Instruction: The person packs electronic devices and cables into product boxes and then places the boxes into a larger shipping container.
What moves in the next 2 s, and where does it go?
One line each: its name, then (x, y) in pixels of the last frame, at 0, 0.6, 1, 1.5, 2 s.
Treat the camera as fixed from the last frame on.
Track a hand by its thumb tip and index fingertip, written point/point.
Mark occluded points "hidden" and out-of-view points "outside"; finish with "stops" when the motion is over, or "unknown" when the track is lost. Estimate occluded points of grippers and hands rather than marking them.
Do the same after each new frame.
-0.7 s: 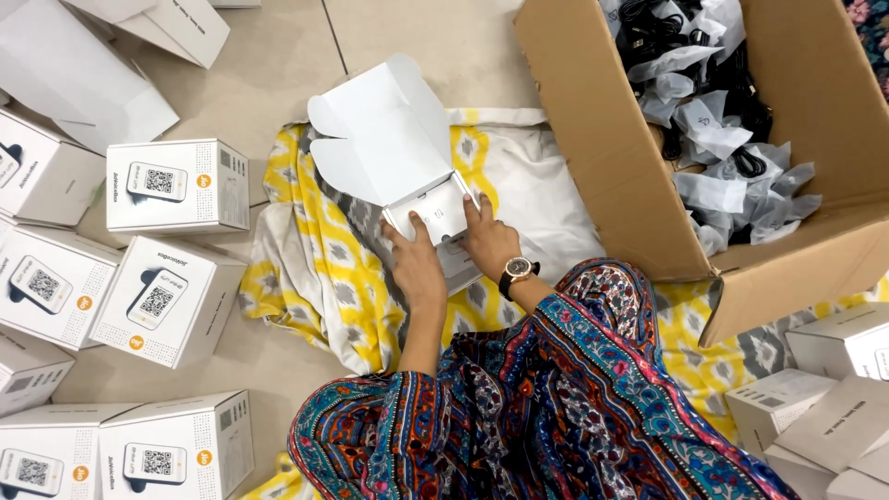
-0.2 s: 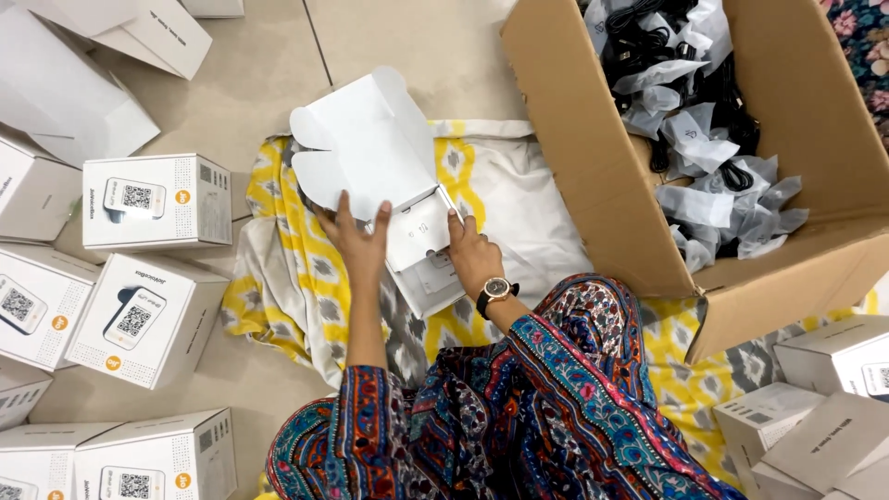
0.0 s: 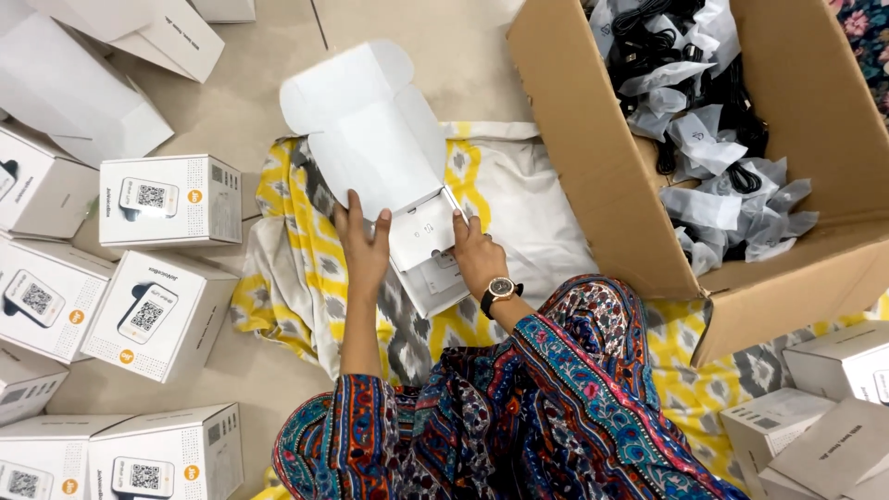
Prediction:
white product box with hinged lid: (428, 250) (444, 258) (450, 256) (435, 239) (421, 262)
left hand: (386, 212)/(352, 192) (447, 304)/(418, 276) (459, 307)/(429, 279) (412, 287)/(413, 268) (377, 280)/(345, 243)
right hand: (459, 247)/(462, 209) (480, 248)/(496, 234) (480, 256)/(481, 248) (465, 247)/(465, 232) (502, 219)/(494, 194)

